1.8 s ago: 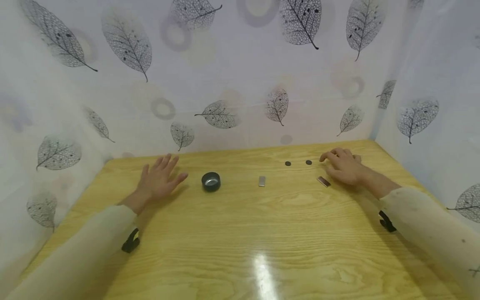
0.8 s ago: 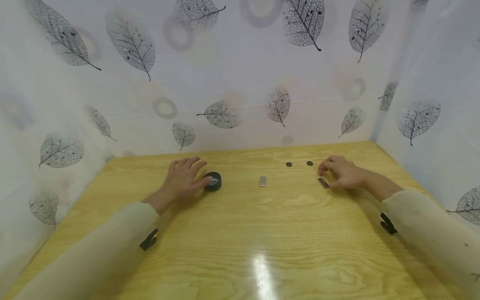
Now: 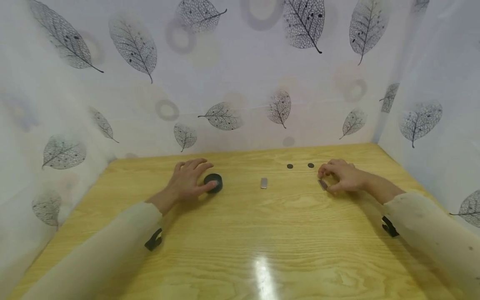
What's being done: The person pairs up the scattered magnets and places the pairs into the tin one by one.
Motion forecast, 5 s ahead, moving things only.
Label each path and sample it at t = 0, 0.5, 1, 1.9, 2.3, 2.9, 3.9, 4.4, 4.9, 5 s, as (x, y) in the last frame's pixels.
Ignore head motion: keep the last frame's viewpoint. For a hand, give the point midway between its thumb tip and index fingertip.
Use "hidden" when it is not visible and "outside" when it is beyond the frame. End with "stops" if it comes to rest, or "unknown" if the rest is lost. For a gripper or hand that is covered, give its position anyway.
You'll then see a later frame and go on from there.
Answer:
rectangular silver magnet: (323, 184) (324, 184) (320, 180) (317, 180) (316, 179) (315, 179) (314, 179) stops
left hand: (214, 174) (219, 177) (222, 179) (225, 180) (227, 181) (232, 181) (238, 181) (245, 180) (251, 181) (252, 181)
right hand: (324, 185) (324, 184) (321, 183) (319, 181) (318, 182) (317, 181) stops

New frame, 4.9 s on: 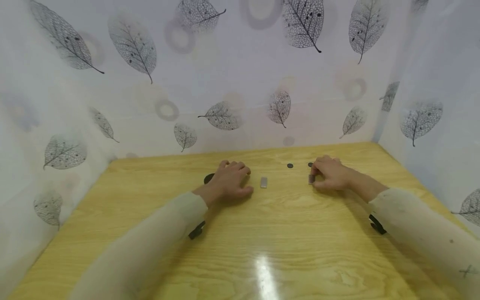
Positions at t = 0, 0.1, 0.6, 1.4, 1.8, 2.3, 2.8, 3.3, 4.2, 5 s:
rectangular silver magnet: (311, 179) (311, 179) (310, 179) (305, 179) (302, 179) (298, 179) (296, 180) (292, 180) stops
left hand: (251, 180) (252, 181) (260, 182) stops
right hand: (313, 180) (314, 181) (313, 180) (307, 180) (303, 181) (301, 181) (299, 180) (296, 181) (293, 182) (292, 181)

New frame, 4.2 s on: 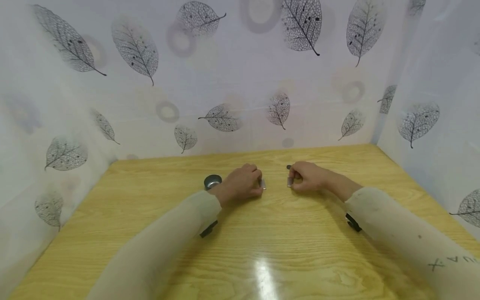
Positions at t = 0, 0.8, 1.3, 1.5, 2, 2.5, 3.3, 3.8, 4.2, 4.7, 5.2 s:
rectangular silver magnet: (289, 182) (288, 182) (285, 181) (283, 182) (282, 182) (282, 182) (280, 182) (274, 182) (269, 183) (268, 184) (264, 183)
right hand: (292, 183) (291, 182) (288, 183) (287, 183) (286, 183) (285, 182) (284, 182) (278, 183) (273, 184) (270, 184) (266, 185)

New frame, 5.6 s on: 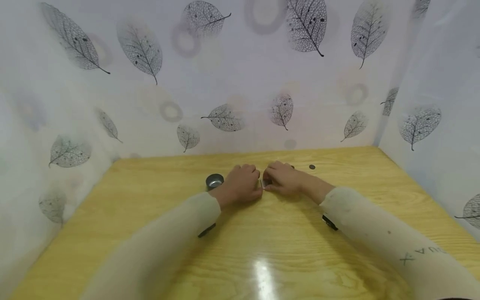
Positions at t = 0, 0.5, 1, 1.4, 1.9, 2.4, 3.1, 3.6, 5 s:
rectangular silver magnet: (265, 183) (265, 184) (265, 182) (262, 182) (264, 181) hidden hidden hidden (271, 175)
rectangular silver magnet: (263, 184) (264, 185) (264, 183) (262, 182) (264, 182) hidden hidden hidden (271, 175)
left hand: (258, 186) (248, 180) (235, 177) (221, 177) (216, 183) (215, 183) (214, 183) (215, 183) (219, 183)
right hand: (266, 185) (265, 185) (265, 184) (261, 181) (260, 184) (265, 179) (259, 175) (262, 180) (266, 179)

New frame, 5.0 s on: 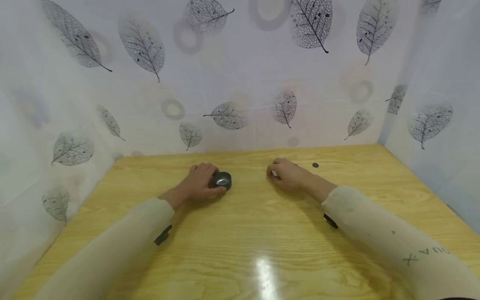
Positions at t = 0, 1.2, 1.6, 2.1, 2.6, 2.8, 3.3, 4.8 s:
small round dark tin: (222, 181) (233, 179) (237, 178) (240, 177) (243, 177) stops
rectangular silver magnet: (275, 173) (267, 176) (265, 174) (261, 172) (254, 172) (254, 172) (254, 173) hidden
rectangular silver magnet: (275, 174) (267, 176) (265, 175) (261, 173) (254, 173) (254, 173) (254, 174) hidden
left hand: (222, 182) (232, 180) (237, 180) (240, 179) (243, 179) (244, 180) stops
right hand: (269, 177) (259, 178) (257, 177) (254, 173) (249, 173) (248, 177) (252, 178) (248, 185)

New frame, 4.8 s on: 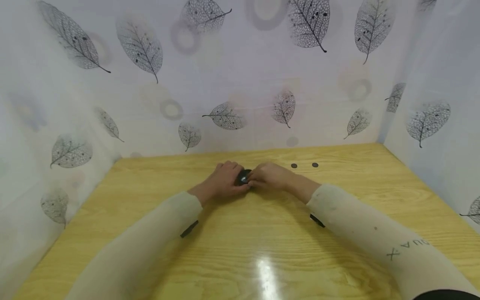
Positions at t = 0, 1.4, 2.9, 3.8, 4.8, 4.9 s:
round black magnet: (315, 164) (315, 164) hidden (315, 164) (303, 165) (301, 167)
left hand: (246, 181) (246, 181) (264, 175) (287, 175) (293, 169) (293, 170)
right hand: (247, 185) (251, 183) (302, 168) (314, 164) (302, 166) (300, 167)

